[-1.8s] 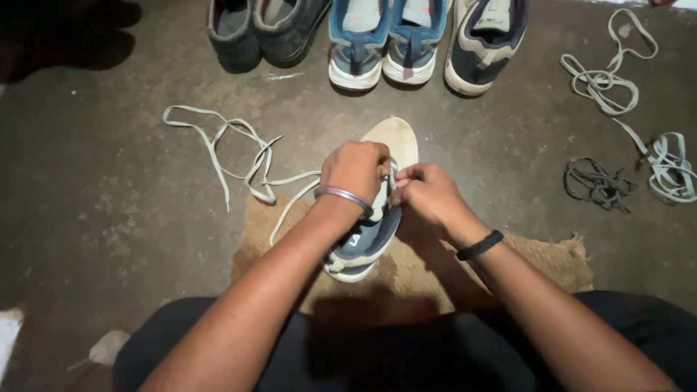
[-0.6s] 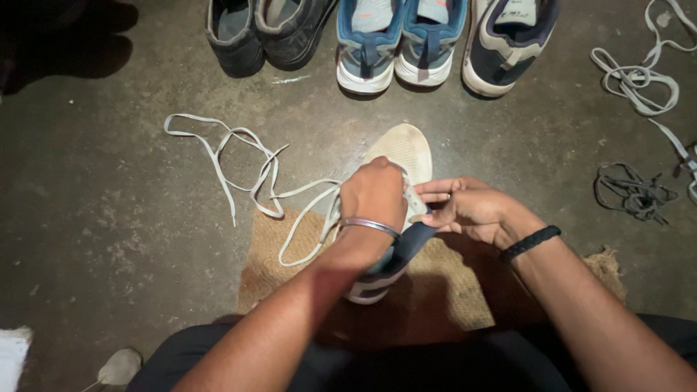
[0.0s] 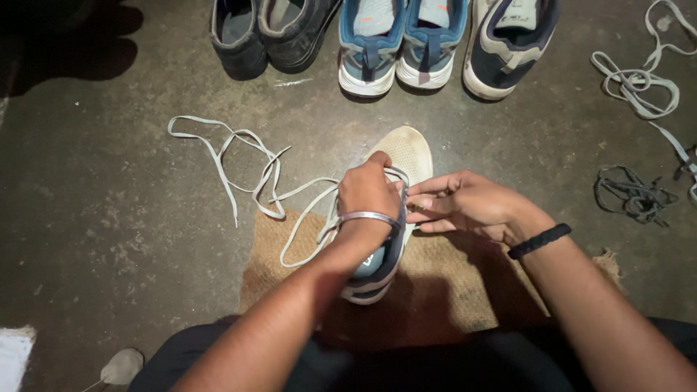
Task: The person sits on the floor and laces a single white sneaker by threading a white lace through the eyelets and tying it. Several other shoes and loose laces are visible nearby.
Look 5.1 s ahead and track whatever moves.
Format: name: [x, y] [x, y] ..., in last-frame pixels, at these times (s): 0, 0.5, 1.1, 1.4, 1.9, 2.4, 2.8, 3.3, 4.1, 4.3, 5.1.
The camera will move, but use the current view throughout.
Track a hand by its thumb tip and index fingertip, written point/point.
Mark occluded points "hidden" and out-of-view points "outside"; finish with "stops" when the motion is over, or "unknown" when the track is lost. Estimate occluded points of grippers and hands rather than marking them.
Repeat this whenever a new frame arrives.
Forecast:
white shoelace: [332, 191] [398, 183] [357, 165] [398, 172] [391, 186] [392, 184] [389, 176] [390, 179] [391, 178] [390, 174] [397, 175]
left hand: [394, 182]/[391, 169] [399, 179]/[392, 170] [287, 69]/[276, 85] [415, 144]/[423, 120] [375, 208]/[335, 185] [378, 218]/[361, 157] [377, 210]/[346, 170] [378, 196]/[358, 172] [368, 175]/[346, 171] [310, 180]/[297, 157] [382, 186]/[354, 174]
right hand: [423, 202]/[407, 196] [410, 190]/[409, 190] [421, 197]/[415, 188] [421, 195]/[414, 188] [421, 191]/[416, 187] [402, 192]/[404, 192] [432, 183]/[423, 180] [397, 192]/[413, 202] [417, 192]/[430, 194] [403, 192]/[420, 197] [451, 203]/[451, 214]

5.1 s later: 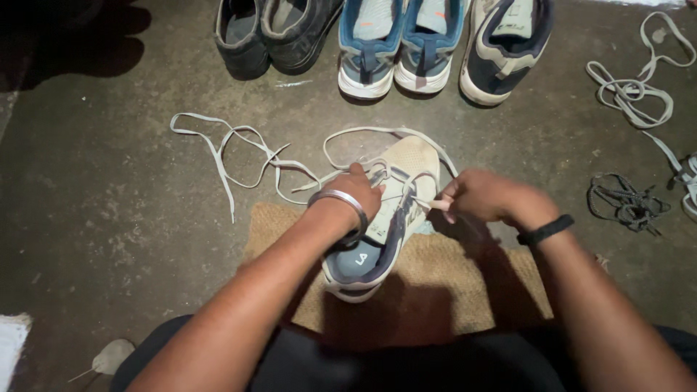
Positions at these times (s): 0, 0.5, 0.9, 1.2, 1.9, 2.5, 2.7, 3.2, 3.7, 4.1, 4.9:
white and navy sneaker: [381, 217] [379, 214] [371, 206] stops
white shoelace: [394, 176] [391, 174] [385, 164] [383, 167] [386, 166] [387, 165] [386, 164] [380, 166] [380, 166] [387, 174] [386, 175]
left hand: [378, 187]/[351, 174] [362, 190]/[360, 187] [347, 178]/[343, 175] [371, 176]/[345, 171] [368, 176]/[348, 176] [365, 176]/[345, 166] [364, 175]/[343, 167] [365, 174]/[344, 167] stops
right hand: [446, 205]/[446, 216] [404, 188]/[413, 196] [435, 194]/[447, 205] [390, 185]/[402, 194] [403, 179]/[415, 184] [444, 189]/[444, 192] [416, 163]/[426, 147] [390, 186]/[381, 154] [389, 178]/[401, 187] [463, 212]/[450, 220] [445, 203]/[447, 217]

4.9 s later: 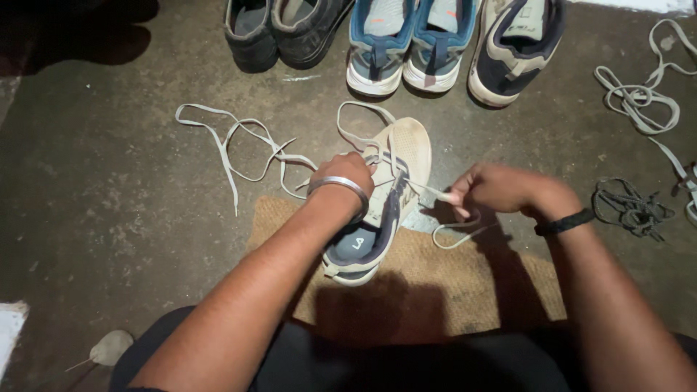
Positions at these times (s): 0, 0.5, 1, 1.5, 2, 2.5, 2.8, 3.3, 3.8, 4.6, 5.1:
right hand: [453, 201]/[454, 215] [421, 181]/[425, 196] [411, 178]/[423, 190] [452, 194]/[458, 212] [422, 185]/[428, 200] [405, 183]/[412, 193] [441, 187]/[438, 201] [411, 183]/[415, 192] [414, 182]/[416, 183] [410, 185]/[417, 198] [416, 184]/[420, 192]

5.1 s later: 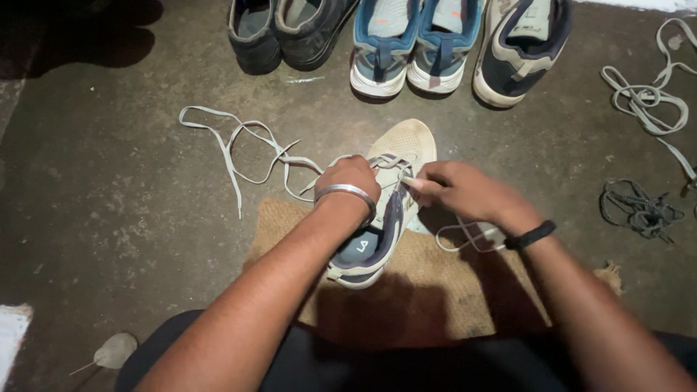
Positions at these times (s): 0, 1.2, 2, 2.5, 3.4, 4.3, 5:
white and navy sneaker: [383, 204] [386, 204] [390, 208] [387, 212] [381, 206] [384, 223] [389, 275]
white shoelace: [400, 177] [411, 181] [433, 178] [436, 165] [418, 177] [428, 190] [430, 229]
left hand: [371, 171]/[357, 172] [372, 169]/[359, 173] [430, 187]/[429, 167] [438, 185]/[433, 173] [431, 187]/[421, 180] [436, 203]/[424, 184] [442, 246]/[428, 220]
right hand: [418, 188]/[422, 195] [463, 192]/[464, 206] [434, 176]/[435, 174] [438, 167]/[441, 166] [422, 180]/[430, 178] [438, 183]/[450, 191] [438, 243]/[442, 234]

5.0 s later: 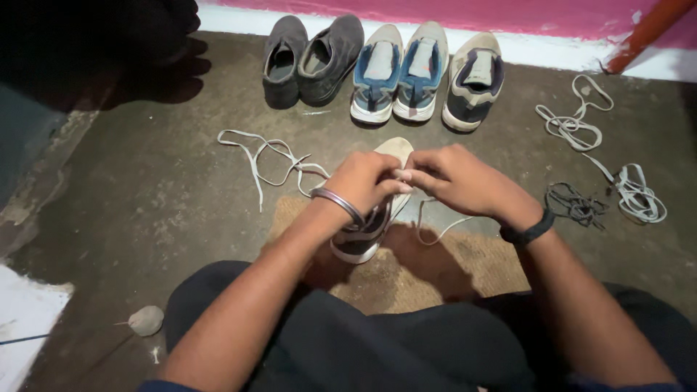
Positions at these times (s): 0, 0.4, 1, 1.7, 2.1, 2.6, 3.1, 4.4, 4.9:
white and navy sneaker: [374, 201] [373, 201] [373, 195] [372, 201] [373, 196] [373, 196] [375, 197] [369, 177] [369, 176]
white shoelace: [401, 176] [384, 176] [385, 172] [376, 187] [403, 172] [422, 167] [393, 164] [367, 148] [367, 142]
left hand: [409, 189]/[400, 175] [377, 191]/[367, 154] [372, 177]/[358, 146] [331, 219]/[324, 209] [416, 203]/[432, 174] [412, 167]/[415, 174] [381, 171]/[374, 170] [361, 159]/[355, 156] [360, 154]/[355, 149]
right hand: [404, 178]/[409, 180] [400, 177]/[406, 181] [413, 166]/[421, 175] [397, 188]/[394, 177] [432, 141]/[417, 140] [432, 137]/[432, 124] [429, 131]/[433, 126] [375, 164]/[367, 150] [380, 171]/[380, 155]

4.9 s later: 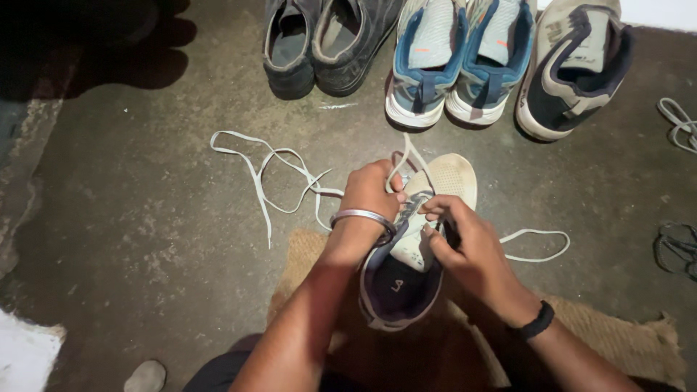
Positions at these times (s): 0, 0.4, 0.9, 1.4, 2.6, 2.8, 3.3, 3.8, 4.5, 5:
white shoelace: [412, 177] [413, 178] [417, 178] [415, 182] [418, 194] [420, 198] [422, 201] [432, 208] [427, 205] [426, 205]
left hand: [402, 194]/[395, 187] [398, 190]/[400, 177] [405, 194]/[405, 176] [420, 202]/[406, 198] [420, 213]/[402, 193] [431, 216]/[412, 190] [426, 220]/[412, 186] [428, 216]/[418, 196] [438, 228]/[416, 195] [433, 223]/[416, 192]
right hand: [431, 233]/[431, 206] [429, 231]/[435, 205] [425, 231]/[430, 201] [430, 225]/[435, 200] [429, 214]/[443, 190] [428, 215]/[443, 189] [429, 221]/[445, 197] [441, 235]/[452, 221] [438, 228]/[445, 216] [436, 221]/[439, 215]

